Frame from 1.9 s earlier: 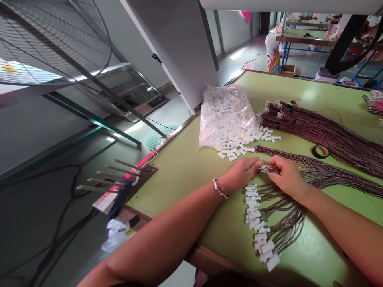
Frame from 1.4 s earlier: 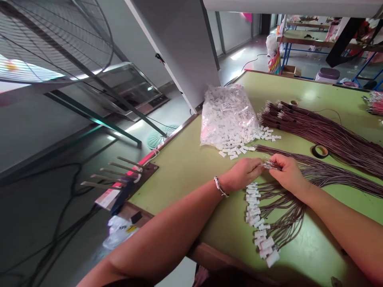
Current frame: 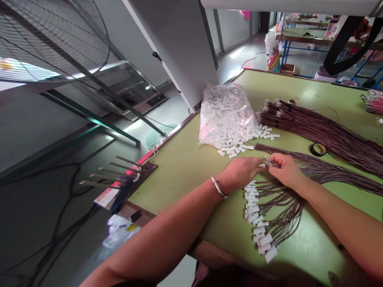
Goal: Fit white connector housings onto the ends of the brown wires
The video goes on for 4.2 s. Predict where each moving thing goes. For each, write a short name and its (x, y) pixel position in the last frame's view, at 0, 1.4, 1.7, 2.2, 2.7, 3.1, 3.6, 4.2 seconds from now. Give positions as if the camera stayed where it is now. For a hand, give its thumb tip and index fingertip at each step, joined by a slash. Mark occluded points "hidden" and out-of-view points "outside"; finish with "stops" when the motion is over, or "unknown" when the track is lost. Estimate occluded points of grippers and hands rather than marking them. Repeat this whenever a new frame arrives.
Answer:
white connector housing: (262, 165) (251, 181) stops
white connector housing: hidden (234, 155) (239, 154) (251, 157) (254, 158) (257, 163) stops
left hand: (261, 168)/(257, 170) (235, 155)/(238, 155) (241, 155)/(245, 155) (253, 155)/(253, 154) (258, 161)/(256, 156) (260, 166)/(260, 163) stops
right hand: (270, 169)/(269, 170) (264, 159)/(266, 162) (264, 160)/(263, 162) (264, 159)/(272, 166) (265, 159)/(271, 166) (262, 163)/(264, 167) (265, 165)/(268, 169) (266, 165)/(269, 170)

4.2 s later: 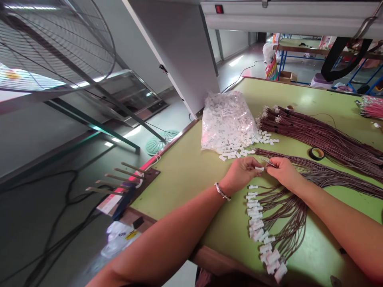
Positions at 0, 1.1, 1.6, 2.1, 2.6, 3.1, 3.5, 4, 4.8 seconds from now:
white connector housing: (259, 169) (262, 170) (255, 179) (254, 183) stops
white connector housing: hidden hidden hidden hidden (248, 158) (248, 156) (254, 163) (257, 166) (258, 169)
left hand: (263, 172)/(260, 170) (263, 171)/(263, 172) (254, 181)/(256, 180) (254, 153)/(258, 151) (251, 159)/(250, 158) (249, 156)/(247, 153) (255, 165)/(256, 161) (260, 171)/(261, 164) (265, 172)/(261, 169)
right hand: (266, 170)/(269, 174) (265, 169)/(267, 172) (266, 165)/(267, 169) (269, 163)/(267, 160) (268, 162)/(271, 166) (268, 165)/(269, 170) (269, 166)/(270, 170) (270, 168)/(271, 172) (267, 169)/(270, 174)

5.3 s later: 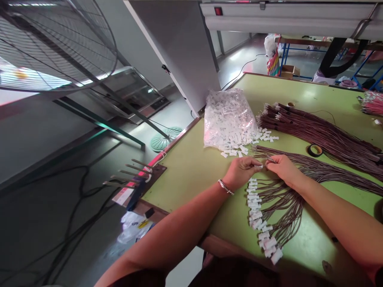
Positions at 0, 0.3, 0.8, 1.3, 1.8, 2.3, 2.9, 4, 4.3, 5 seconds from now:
white connector housing: (259, 167) (261, 168) (253, 163) (256, 165) (263, 168) (261, 166) (261, 165) (260, 168) (262, 167) (250, 184)
left hand: (262, 169)/(261, 168) (263, 170)/(263, 169) (259, 165)/(254, 163) (262, 168)/(255, 165) (260, 170)/(262, 171) (265, 168)/(262, 166) (267, 168)/(260, 166) (265, 170)/(259, 167) (265, 170)/(262, 168) (255, 178)/(256, 180)
right hand: (266, 166)/(267, 170) (266, 168)/(269, 172) (268, 165)/(270, 169) (268, 166)/(269, 170) (265, 168)/(267, 172) (267, 164)/(268, 167) (267, 166)/(269, 171) (267, 167)/(272, 172) (267, 167)/(270, 171) (265, 161)/(265, 162)

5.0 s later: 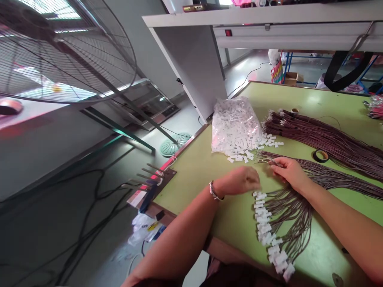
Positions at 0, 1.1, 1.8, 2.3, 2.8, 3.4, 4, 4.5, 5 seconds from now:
white connector housing: hidden (261, 167) (263, 168) (263, 169) (265, 170) (267, 172) (261, 177) (258, 173) (258, 173)
left hand: (261, 183)/(262, 185) (263, 164)/(263, 166) (263, 169)/(260, 167) (265, 171)/(261, 168) (268, 172)/(263, 169) (269, 175)/(265, 174) (262, 186)/(260, 184) (251, 156)/(255, 157) (257, 160)/(259, 154)

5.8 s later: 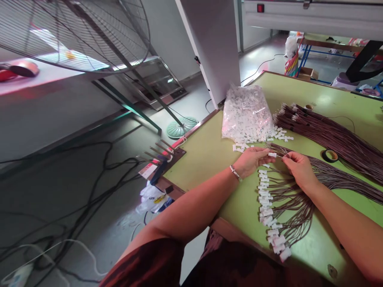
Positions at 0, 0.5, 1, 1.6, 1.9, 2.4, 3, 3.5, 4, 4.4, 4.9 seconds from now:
white connector housing: (272, 155) (274, 157) (275, 161) (277, 164) (276, 163) (269, 176) stops
white connector housing: hidden hidden hidden hidden hidden hidden (256, 141) (272, 161) (269, 157) stops
left hand: (271, 152)/(274, 153) (274, 157)/(274, 156) (277, 162)/(274, 160) (278, 165)/(278, 164) (276, 164)/(275, 163) (266, 166)/(267, 168) (255, 144)/(259, 143) (274, 160)/(275, 159) (270, 155)/(271, 155) (269, 153)/(269, 156) (269, 151)/(270, 156)
right hand: (283, 157)/(285, 163) (281, 159)/(284, 164) (281, 163)/(282, 165) (280, 165)/(282, 168) (281, 164)/(282, 168) (281, 158)/(280, 156) (281, 160)/(283, 163) (279, 162)/(280, 167) (282, 158)/(283, 163) stops

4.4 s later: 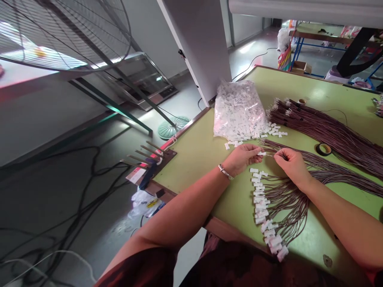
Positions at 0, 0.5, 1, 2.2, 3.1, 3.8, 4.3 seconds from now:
white connector housing: (262, 154) (262, 153) (263, 155) (268, 159) stops
left hand: (262, 149)/(263, 152) (263, 147)/(264, 153) (266, 155)/(265, 154) (268, 160)/(270, 159) stops

